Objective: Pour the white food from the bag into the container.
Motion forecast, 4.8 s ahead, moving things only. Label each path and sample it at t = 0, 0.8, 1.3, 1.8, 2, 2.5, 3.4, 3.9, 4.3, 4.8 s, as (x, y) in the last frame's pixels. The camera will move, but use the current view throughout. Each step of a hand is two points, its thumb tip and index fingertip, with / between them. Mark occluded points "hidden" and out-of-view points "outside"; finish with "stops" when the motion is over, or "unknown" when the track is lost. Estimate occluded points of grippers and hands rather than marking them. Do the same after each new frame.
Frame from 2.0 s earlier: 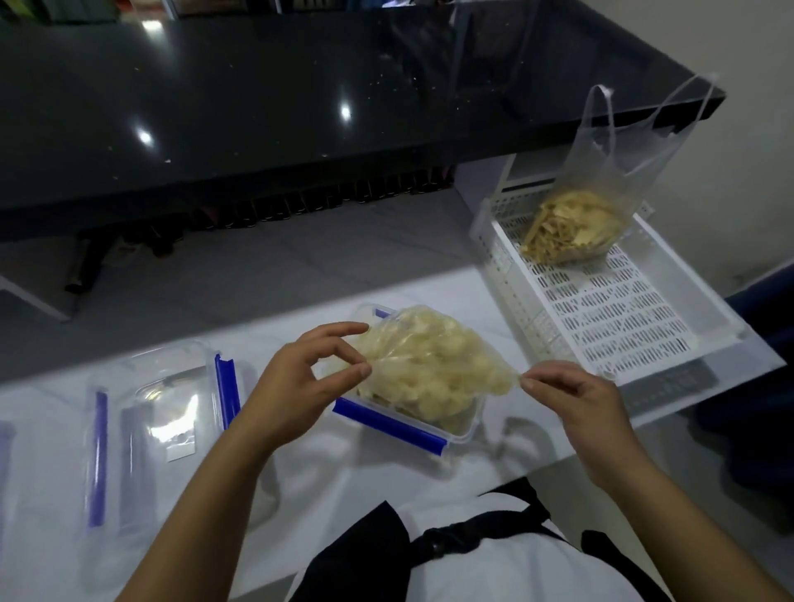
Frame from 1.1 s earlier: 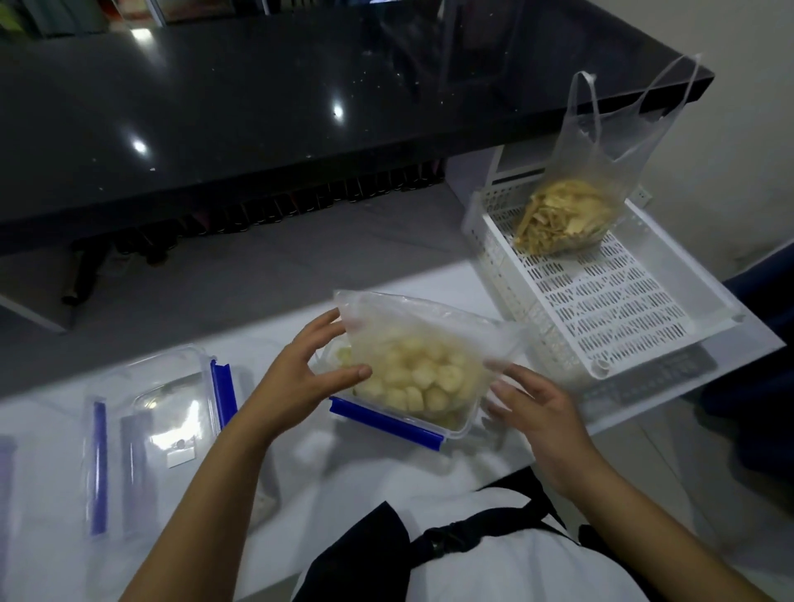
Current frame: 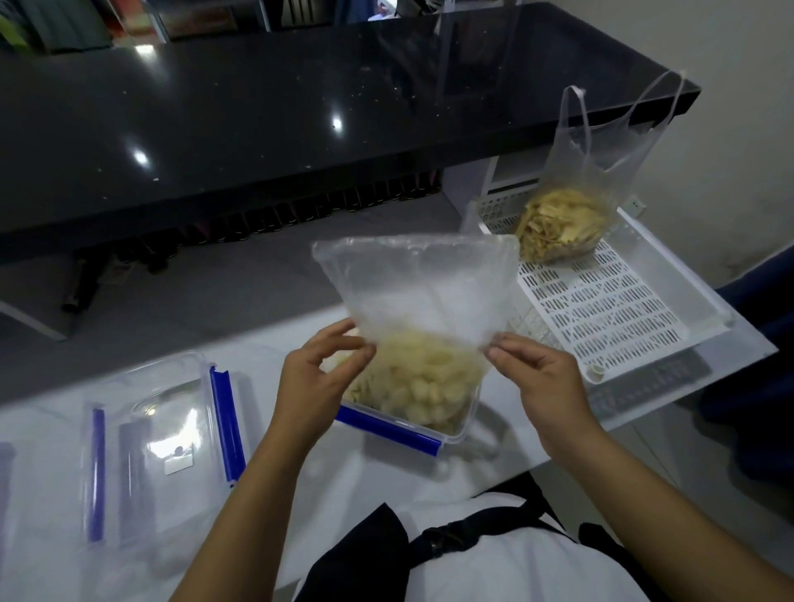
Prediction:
clear plastic bag for white food chunks: (419, 318) (395, 242) (396, 234) (447, 250) (539, 271) (640, 300) (599, 302) stops
left hand: (371, 346)/(375, 338) (336, 285)/(340, 271) (329, 271)/(333, 258) (381, 275)/(388, 267) (466, 278)/(475, 278) (635, 371)/(611, 299) (624, 340)/(591, 308) (551, 315)/(517, 280) (398, 431)/(387, 426) (341, 386)/(356, 384)
right hand: (485, 351)/(485, 337) (475, 288)/(465, 280) (471, 287)/(465, 277) (514, 301)/(512, 300) (643, 279)/(637, 287) (716, 290)/(719, 300) (623, 329)/(597, 295) (637, 305)/(579, 268) (466, 316)/(436, 287) (421, 300)/(417, 335)

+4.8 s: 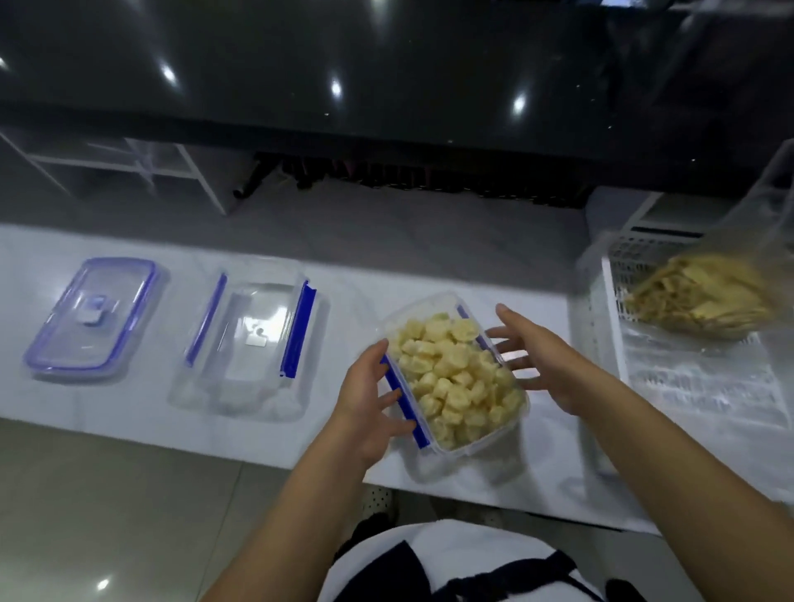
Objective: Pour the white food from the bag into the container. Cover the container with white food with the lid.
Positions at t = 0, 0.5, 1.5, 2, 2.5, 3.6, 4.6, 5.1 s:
clear blue-clip container for white food chunks: (453, 379) (446, 416) (463, 392) (468, 377) (473, 375) (475, 375) (415, 358) (415, 358)
left hand: (390, 343)/(405, 349) (397, 363)/(408, 381) (419, 338)/(425, 356) (429, 328)/(435, 343) (431, 335)/(449, 334) (435, 350)/(439, 327) (95, 400)/(27, 354) (60, 344)/(45, 310)
right hand: (496, 304)/(480, 335) (507, 364)/(483, 396) (512, 363)/(499, 364) (517, 353)/(507, 354) (527, 365)/(507, 361) (500, 341)/(513, 308) (137, 407)/(136, 339) (68, 320)/(112, 289)

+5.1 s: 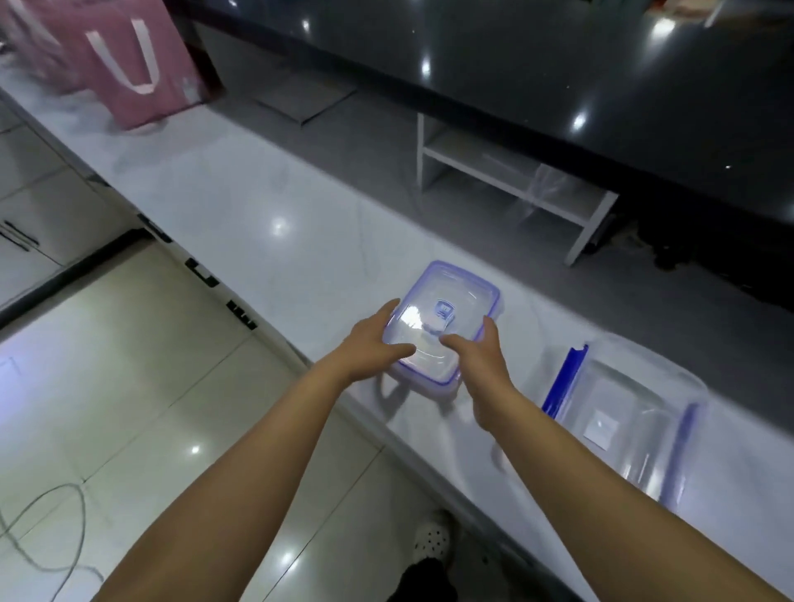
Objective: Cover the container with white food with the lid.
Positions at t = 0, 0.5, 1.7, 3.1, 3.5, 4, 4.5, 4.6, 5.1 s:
clear lid with blue rim and label: (442, 320) (646, 321) outside outside outside outside outside outside outside
left hand: (410, 346)/(397, 300) (574, 357)/(585, 294) outside outside outside outside outside outside outside
right hand: (442, 335)/(471, 312) (669, 354)/(707, 320) outside outside outside outside outside outside unknown

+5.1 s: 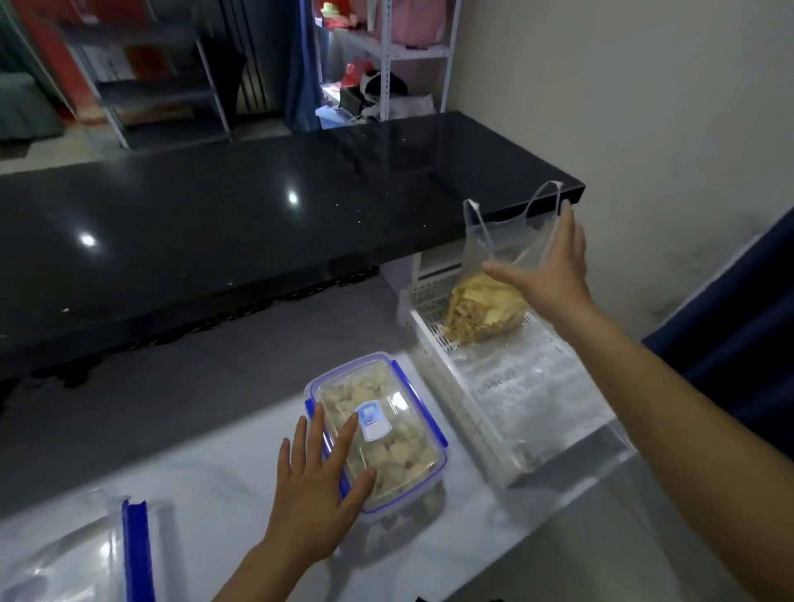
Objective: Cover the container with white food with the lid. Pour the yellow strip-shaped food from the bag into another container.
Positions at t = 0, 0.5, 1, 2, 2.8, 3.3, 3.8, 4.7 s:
clear plastic bag for yellow food strips: (494, 285) (487, 290) (474, 255) (356, 500) (101, 573) (141, 589) (234, 541) (247, 543)
left hand: (369, 468)/(349, 409) (375, 465)/(350, 409) (382, 377)/(343, 315) (329, 369)/(322, 422) outside outside outside outside/(23, 553)
right hand: (479, 268)/(559, 202) (482, 222)/(505, 181) (516, 110)/(503, 90) (435, 406)/(410, 360) outside outside/(139, 588) outside/(178, 539) outside/(120, 582)

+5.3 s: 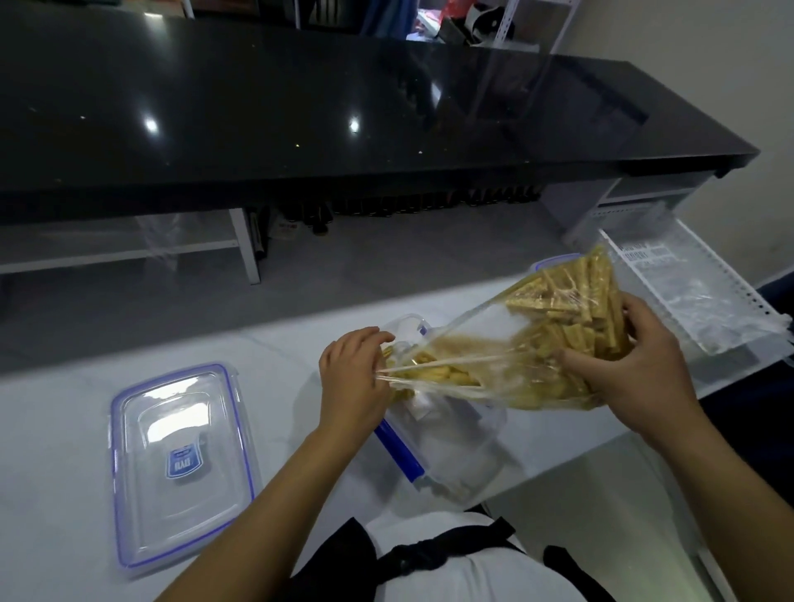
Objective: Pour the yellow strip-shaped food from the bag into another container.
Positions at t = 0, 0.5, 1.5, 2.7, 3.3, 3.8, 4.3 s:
clear plastic bag for yellow food strips: (527, 341) (533, 342) (535, 338) (601, 359) (550, 355) (548, 368) (529, 369)
left hand: (377, 358)/(391, 343) (380, 372)/(395, 343) (374, 364)/(390, 333) (417, 383)/(449, 352) (385, 376)/(407, 332) (387, 382)/(413, 338) (380, 376)/(393, 329)
right hand: (560, 361)/(581, 304) (561, 362)/(579, 306) (558, 345)/(586, 294) (634, 362)/(667, 306) (586, 355)/(612, 306) (582, 376)/(601, 323) (555, 367)/(567, 325)

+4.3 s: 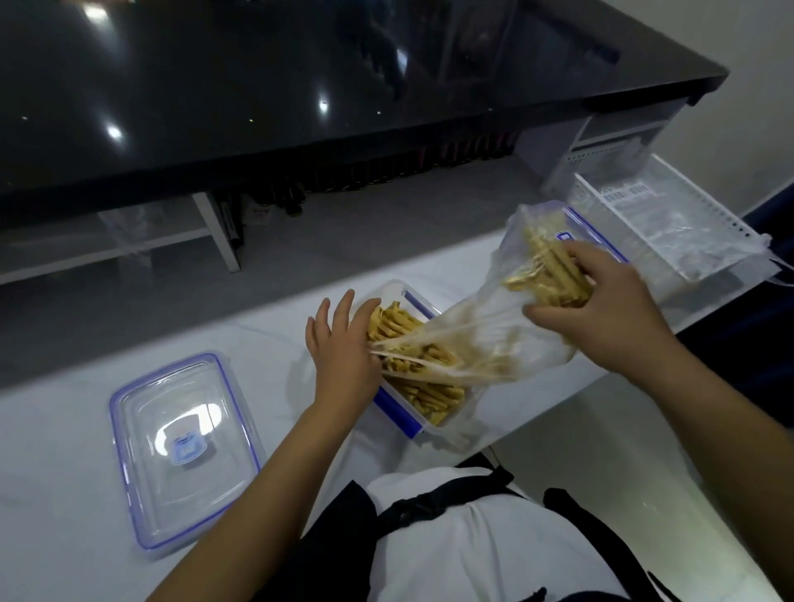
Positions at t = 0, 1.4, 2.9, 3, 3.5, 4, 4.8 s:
clear plastic bag for yellow food strips: (509, 313) (460, 341) (440, 254) (441, 248) (432, 217) (435, 193) (513, 243)
left hand: (368, 343)/(374, 296) (450, 293)/(454, 299) (408, 261)/(421, 264) (407, 253)/(418, 254) (397, 226)/(407, 230) (399, 209)/(411, 210) (445, 230)/(437, 179)
right hand: (530, 305)/(538, 263) (478, 318)/(476, 296) (496, 278)/(469, 284) (498, 267)/(472, 277) (492, 236)/(463, 249) (506, 213)/(474, 228) (577, 257)/(597, 264)

